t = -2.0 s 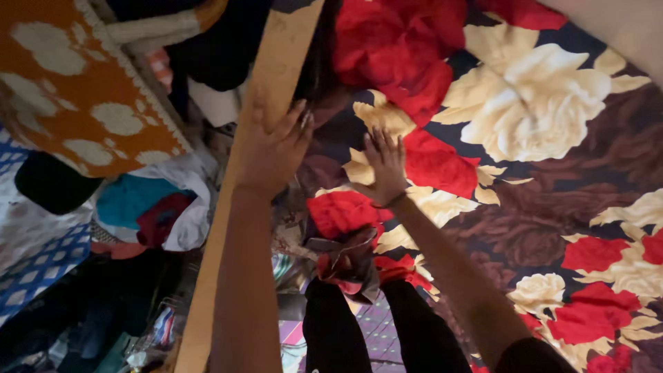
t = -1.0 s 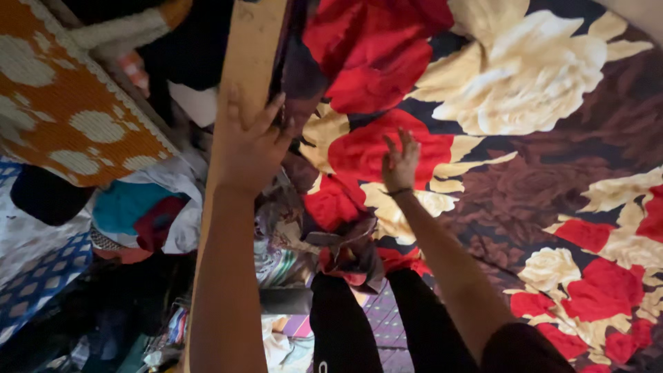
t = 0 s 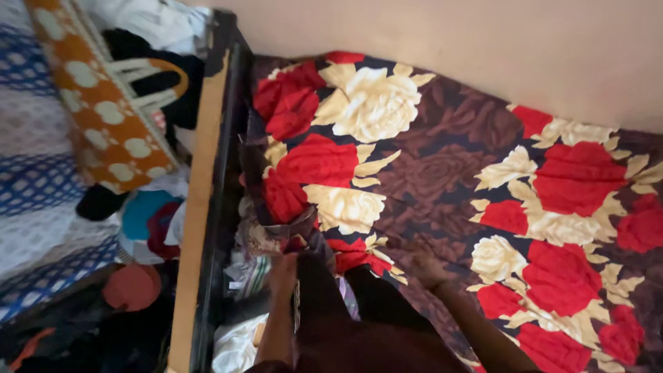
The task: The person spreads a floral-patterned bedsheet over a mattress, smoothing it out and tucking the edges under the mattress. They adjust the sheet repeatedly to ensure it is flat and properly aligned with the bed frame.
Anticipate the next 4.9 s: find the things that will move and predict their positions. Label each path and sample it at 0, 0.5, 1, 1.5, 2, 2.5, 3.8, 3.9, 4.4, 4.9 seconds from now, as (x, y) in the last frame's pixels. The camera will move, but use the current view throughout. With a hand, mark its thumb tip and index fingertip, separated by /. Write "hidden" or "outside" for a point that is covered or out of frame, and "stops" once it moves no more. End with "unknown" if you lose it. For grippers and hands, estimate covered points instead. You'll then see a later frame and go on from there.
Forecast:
floral bedsheet with red and cream roses: (456, 192) (456, 192) (456, 192) (456, 192) (511, 279) (527, 295) (504, 297) (498, 299) (505, 288) (505, 288)
left hand: (295, 257)/(295, 250) (303, 244)/(298, 236) (340, 281)/(337, 270) (359, 347)/(357, 338) outside/(385, 367) outside outside outside outside outside
right hand: (400, 263)/(398, 254) (423, 245)/(422, 227) (433, 275)/(432, 255) (468, 350)/(467, 335) outside outside outside outside outside outside

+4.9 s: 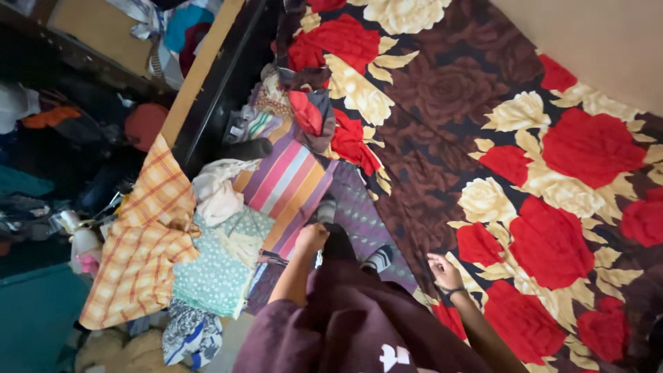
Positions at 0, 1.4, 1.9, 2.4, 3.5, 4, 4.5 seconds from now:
floral bedsheet with red and cream roses: (477, 166) (419, 120) (416, 115) (447, 166) (419, 205) (399, 211) (419, 218)
left hand: (331, 231)/(326, 230) (289, 150)/(293, 150) (226, 193)/(227, 197) (285, 241)/(286, 239) (144, 249)/(139, 252) (158, 247)/(138, 249) (273, 274)/(281, 262)
right hand: (426, 257)/(425, 248) (311, 177)/(322, 156) (291, 223)/(283, 207) (305, 258)/(296, 239) (299, 266)/(293, 255) (278, 277)/(278, 268) (286, 279)/(290, 270)

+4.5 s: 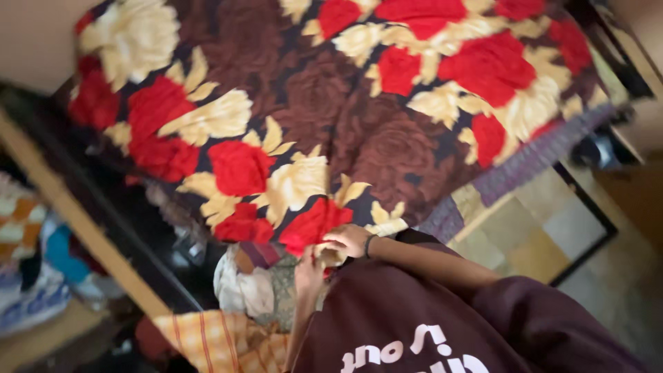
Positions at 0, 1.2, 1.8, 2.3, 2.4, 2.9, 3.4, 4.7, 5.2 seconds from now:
floral bedsheet with red and cream roses: (331, 104) (371, 141) (358, 164) (365, 193) (373, 203) (446, 259) (460, 258) (391, 240) (382, 281)
left hand: (321, 256)/(315, 245) (347, 272)/(352, 265) (346, 281)/(342, 275) (326, 273)/(324, 272) (328, 274)/(325, 274) (374, 310)/(372, 313) (395, 324)/(391, 326) (369, 286)/(368, 279) (360, 365)/(351, 351)
right hand: (330, 246)/(324, 239) (489, 203)/(486, 197) (484, 217)/(479, 210) (435, 210)/(429, 204) (428, 214)/(421, 209) (438, 282)/(432, 279) (440, 329)/(431, 324) (425, 336)/(419, 325) (392, 339)/(388, 329)

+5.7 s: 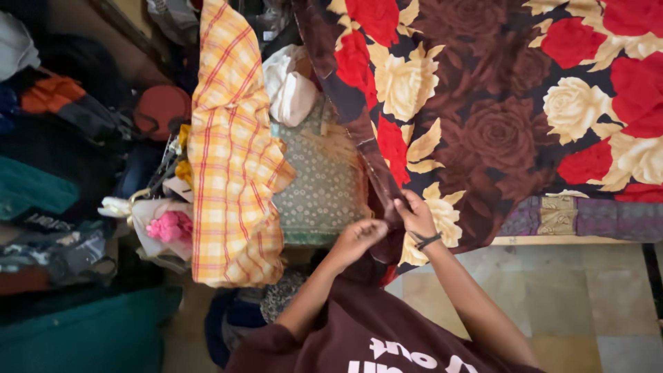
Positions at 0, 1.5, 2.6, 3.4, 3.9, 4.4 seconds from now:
floral bedsheet with red and cream roses: (487, 109) (398, 62) (428, 80) (424, 82) (425, 88) (413, 96)
left hand: (383, 230)/(387, 223) (196, 88)/(189, 63) (274, 134)/(270, 126) (305, 171)/(306, 173) (300, 212)/(298, 204) (283, 201)/(281, 189)
right hand: (395, 201)/(394, 193) (276, 216)/(285, 220) (265, 237)/(271, 238) (270, 250)/(271, 246) (268, 251)/(271, 248) (267, 227)/(268, 224)

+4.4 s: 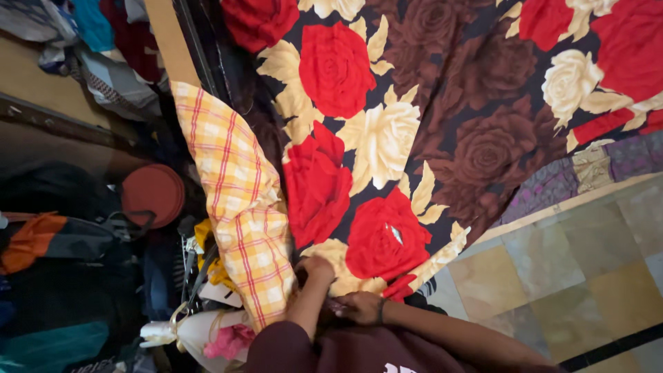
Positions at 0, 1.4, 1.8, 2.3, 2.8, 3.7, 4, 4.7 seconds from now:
floral bedsheet with red and cream roses: (435, 114) (463, 118) (379, 81) (379, 81) (379, 81) (379, 81) (379, 81) (649, 10)
left hand: (331, 265)/(321, 251) (450, 285)/(445, 278) (517, 257)/(516, 251) (579, 232)/(572, 230) outside outside outside outside
right hand: (338, 315)/(335, 308) (584, 306)/(577, 288) (658, 290)/(647, 276) outside outside outside outside outside

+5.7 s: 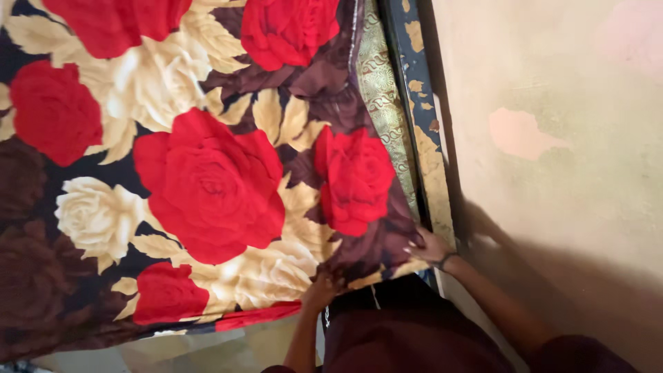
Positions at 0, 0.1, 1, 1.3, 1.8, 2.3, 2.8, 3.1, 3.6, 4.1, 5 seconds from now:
floral bedsheet with red and cream roses: (192, 161) (185, 160) (135, 193) (121, 224) (116, 222) (115, 231) (69, 236) (128, 147) (128, 147) (117, 128) (121, 115)
left hand: (343, 278)/(329, 273) (354, 273)/(339, 270) (286, 315)/(284, 311) (272, 336)/(270, 328) (227, 307)/(222, 319) (252, 335)/(242, 335) (273, 333)/(262, 317) (262, 338)/(250, 317) (270, 323)/(261, 308) (285, 299)/(278, 294) (268, 297)/(264, 292)
right hand: (403, 246)/(412, 227) (417, 245)/(424, 229) (456, 285)/(458, 275) (440, 278)/(441, 272) (442, 278)/(431, 250) (458, 294)/(453, 271) (449, 315)/(474, 287) (459, 296)/(475, 283) (387, 234)/(388, 221) (341, 93)/(346, 81) (415, 88)/(397, 81)

